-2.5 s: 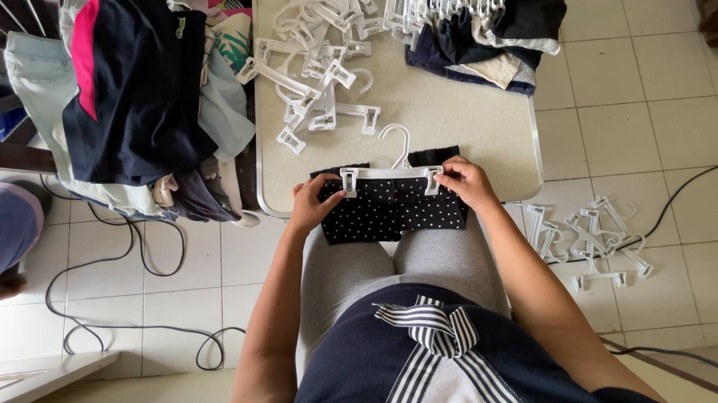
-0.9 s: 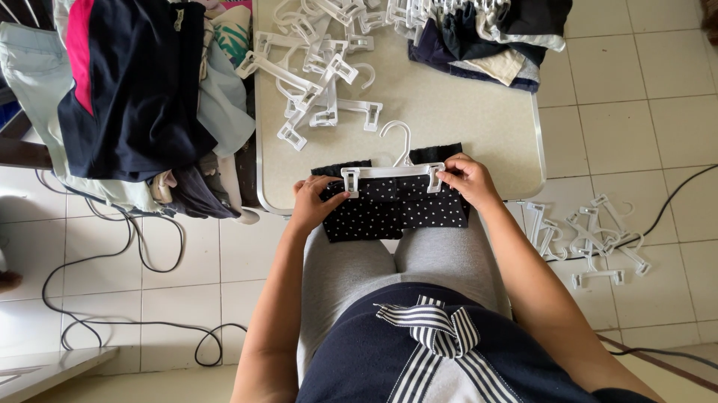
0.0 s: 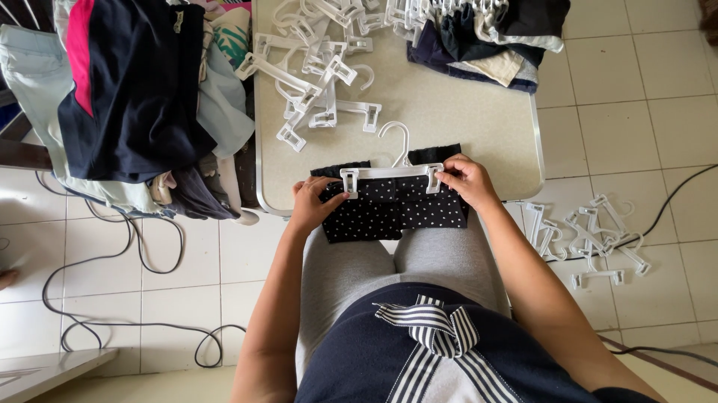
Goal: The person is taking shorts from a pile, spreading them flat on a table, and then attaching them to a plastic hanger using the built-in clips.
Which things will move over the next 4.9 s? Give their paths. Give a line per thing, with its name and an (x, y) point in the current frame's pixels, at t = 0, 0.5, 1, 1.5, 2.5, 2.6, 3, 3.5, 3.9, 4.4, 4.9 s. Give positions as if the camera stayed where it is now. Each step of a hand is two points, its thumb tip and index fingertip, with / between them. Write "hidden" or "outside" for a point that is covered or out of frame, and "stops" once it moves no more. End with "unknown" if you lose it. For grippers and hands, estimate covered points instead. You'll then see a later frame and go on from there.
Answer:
left hand: (349, 195)/(342, 187) (348, 195)/(341, 185) (346, 193)/(340, 186) (344, 184)/(339, 188) (342, 186)/(340, 187) (342, 186)/(340, 188) (342, 184)/(339, 187) (342, 186)/(339, 186) (341, 188)/(338, 184) (335, 184)/(335, 186) (334, 181)/(332, 185)

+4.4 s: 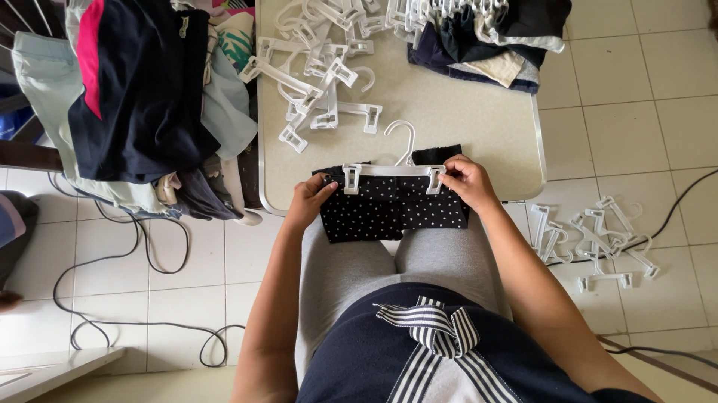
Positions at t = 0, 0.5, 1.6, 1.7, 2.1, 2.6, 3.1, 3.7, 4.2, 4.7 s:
left hand: (336, 185)/(337, 187) (335, 182)/(334, 186) (369, 198)/(359, 195) (353, 187)/(336, 183) (433, 235)/(420, 223) (378, 202)/(367, 181) (337, 174)/(338, 175) stops
right hand: (439, 176)/(441, 172) (439, 177)/(440, 173) (446, 181)/(457, 160) (447, 189)/(457, 163) (426, 215)/(421, 185) (622, 144)/(617, 138) (654, 136)/(683, 114) outside outside (449, 40)/(477, 10)

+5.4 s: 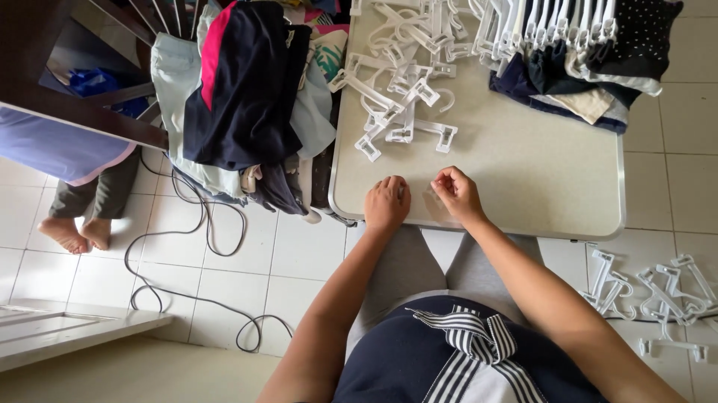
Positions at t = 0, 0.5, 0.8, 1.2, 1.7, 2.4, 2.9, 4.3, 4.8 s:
navy shorts with pink panel: (241, 90) (241, 90) (241, 90) (251, 86) (253, 89) (251, 93) (284, 130) (445, 263) (467, 221)
left hand: (405, 188)/(402, 187) (309, 139)/(287, 125) (282, 129)/(255, 121) (272, 124)/(276, 113) (333, 142)/(310, 127) (243, 134)/(234, 133) (348, 191)/(342, 191) (275, 348)/(269, 348) (339, 223)/(342, 217)
right hand: (432, 183)/(436, 181) (440, 201)/(438, 197) (440, 201)/(438, 196) (440, 201)/(439, 198) (440, 204)/(438, 200) (441, 205)/(439, 202) (440, 206)/(438, 202) (568, 211)/(564, 214) (603, 170)/(609, 174)

